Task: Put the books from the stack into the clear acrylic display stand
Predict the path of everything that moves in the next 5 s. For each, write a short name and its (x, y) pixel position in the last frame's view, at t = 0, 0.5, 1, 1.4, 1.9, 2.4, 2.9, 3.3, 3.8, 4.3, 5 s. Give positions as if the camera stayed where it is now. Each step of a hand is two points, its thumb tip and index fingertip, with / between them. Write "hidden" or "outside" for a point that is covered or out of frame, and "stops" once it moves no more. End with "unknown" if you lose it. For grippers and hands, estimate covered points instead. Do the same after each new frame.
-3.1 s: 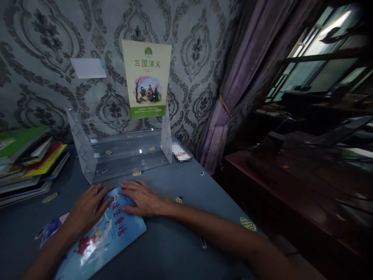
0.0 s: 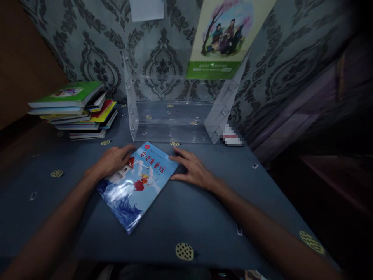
blue fairy tale book: (139, 183) (151, 178) (155, 175) (155, 172) (154, 174) (153, 171) (157, 168) (157, 169) (146, 172) (136, 174) (128, 172)
left hand: (130, 154)/(135, 148) (140, 164)/(144, 154) (142, 158)/(144, 151) (138, 153)/(141, 147) (137, 152)/(141, 148) (140, 151)/(142, 148) (176, 200)/(184, 190) (175, 209)/(185, 196) (174, 215)/(165, 215) (163, 182)/(162, 167) (157, 180)/(157, 173)
right hand: (169, 179)/(167, 158) (177, 161)/(169, 155) (172, 164)/(171, 152) (172, 163)/(170, 151) (165, 162)/(164, 150) (167, 158)/(168, 145) (169, 156)/(168, 144) (169, 156)/(168, 146) (166, 163)/(167, 151) (166, 167)/(168, 164) (165, 168)/(166, 176)

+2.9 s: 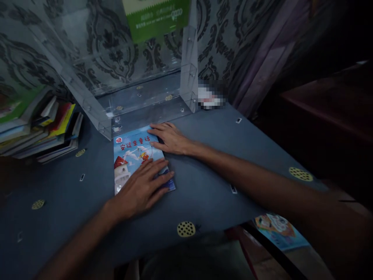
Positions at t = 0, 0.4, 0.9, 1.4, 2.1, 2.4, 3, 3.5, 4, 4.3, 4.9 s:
blue fairy tale book: (140, 161) (141, 162) (127, 170) (118, 176) (109, 177) stops
left hand: (165, 187)/(172, 173) (168, 195)/(175, 179) (165, 202)/(158, 205) (150, 173)/(145, 158) (144, 173)/(142, 166) (144, 172)/(140, 170) (142, 171)/(140, 170) (145, 174)/(142, 167) (137, 182)/(136, 169) (105, 205)/(115, 182) (88, 216)/(110, 190)
right hand: (150, 144)/(146, 132) (150, 144)/(146, 133) (148, 152)/(147, 140) (148, 156)/(151, 152) (146, 159)/(151, 165) (148, 151)/(141, 155) (145, 152)/(141, 159) (144, 158)/(143, 164) (143, 175)/(144, 173) (143, 177)/(143, 175) (141, 181)/(142, 174)

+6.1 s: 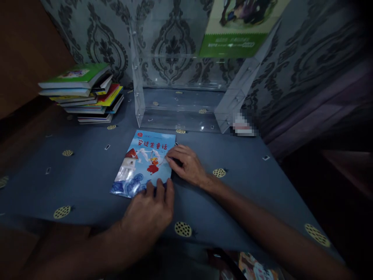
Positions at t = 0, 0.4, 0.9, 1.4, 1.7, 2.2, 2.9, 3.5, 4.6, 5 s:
blue fairy tale book: (147, 163) (148, 164) (149, 166) (149, 166) (155, 161) (170, 161) (168, 162) stops
left hand: (157, 196)/(169, 182) (169, 202)/(175, 185) (141, 158)/(140, 150) (135, 144)/(136, 140) (140, 141)/(143, 138) (153, 132)/(155, 137) (149, 132)/(148, 131) (150, 140)/(149, 130) (150, 145)/(154, 136) (178, 186)/(181, 169)
right hand: (166, 158)/(165, 162) (167, 158)/(165, 163) (164, 165)/(161, 164) (163, 169)/(158, 161) (168, 160)/(171, 143) (185, 138)/(182, 139) (186, 138)/(182, 142) (186, 145)/(188, 133) (186, 148)/(183, 139) (188, 146)/(182, 144)

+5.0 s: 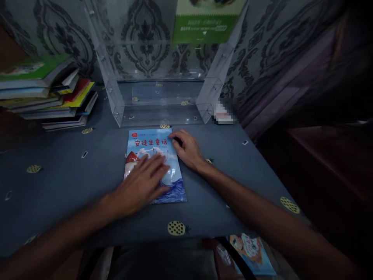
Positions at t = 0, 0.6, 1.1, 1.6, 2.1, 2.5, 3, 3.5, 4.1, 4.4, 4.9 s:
blue fairy tale book: (153, 163) (152, 163) (152, 158) (151, 155) (150, 155) (150, 153) (151, 153) (150, 158) (155, 163) (155, 158) (153, 110)
left hand: (167, 185)/(168, 166) (176, 199)/(182, 184) (176, 191)/(180, 178) (174, 186)/(177, 173) (176, 187)/(177, 173) (173, 184)/(176, 172) (176, 185)/(176, 173) (140, 144)/(135, 132) (135, 138)/(137, 135) (134, 127)/(135, 124) (91, 18)/(120, 66)
right hand: (173, 141)/(167, 140) (169, 141)/(164, 134) (169, 140)/(165, 133) (169, 141)/(164, 133) (169, 141)/(164, 133) (169, 141)/(164, 134) (169, 141)/(164, 134) (167, 137)/(164, 128) (165, 143)/(168, 129) (174, 128)/(168, 125) (196, 57)/(176, 70)

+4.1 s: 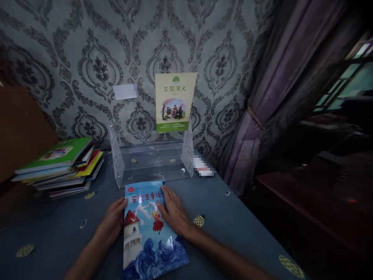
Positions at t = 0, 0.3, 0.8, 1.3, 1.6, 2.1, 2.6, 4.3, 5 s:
blue fairy tale book: (150, 227) (150, 220) (146, 186) (147, 184) (148, 186) (147, 185) (148, 185) (156, 171) (179, 73)
left hand: (133, 200)/(134, 197) (132, 191)/(133, 189) (120, 155)/(128, 161) (131, 162)/(131, 166) (130, 164)/(130, 166) (136, 171)/(132, 166) (134, 199)/(137, 184) (148, 180)/(144, 171) (168, 87)/(162, 84)
right hand: (158, 203)/(160, 187) (163, 190)/(160, 185) (165, 162)/(158, 160) (167, 157)/(166, 166) (166, 159)/(165, 168) (163, 163)/(160, 165) (166, 187)/(164, 184) (170, 174)/(170, 171) (194, 82)/(195, 73)

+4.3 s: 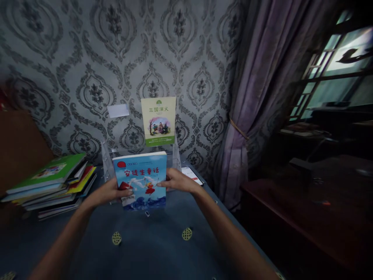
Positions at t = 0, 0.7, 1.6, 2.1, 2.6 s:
blue fairy tale book: (142, 184) (158, 100) (157, 107) (158, 105) (153, 106)
left hand: (134, 192)/(132, 184) (150, 110)/(145, 108) (151, 115)/(145, 113) (151, 114)/(146, 113) (146, 114)/(142, 113)
right hand: (155, 186)/(156, 183) (171, 106)/(171, 99) (169, 112)/(168, 105) (170, 111)/(169, 106) (165, 111)/(164, 104)

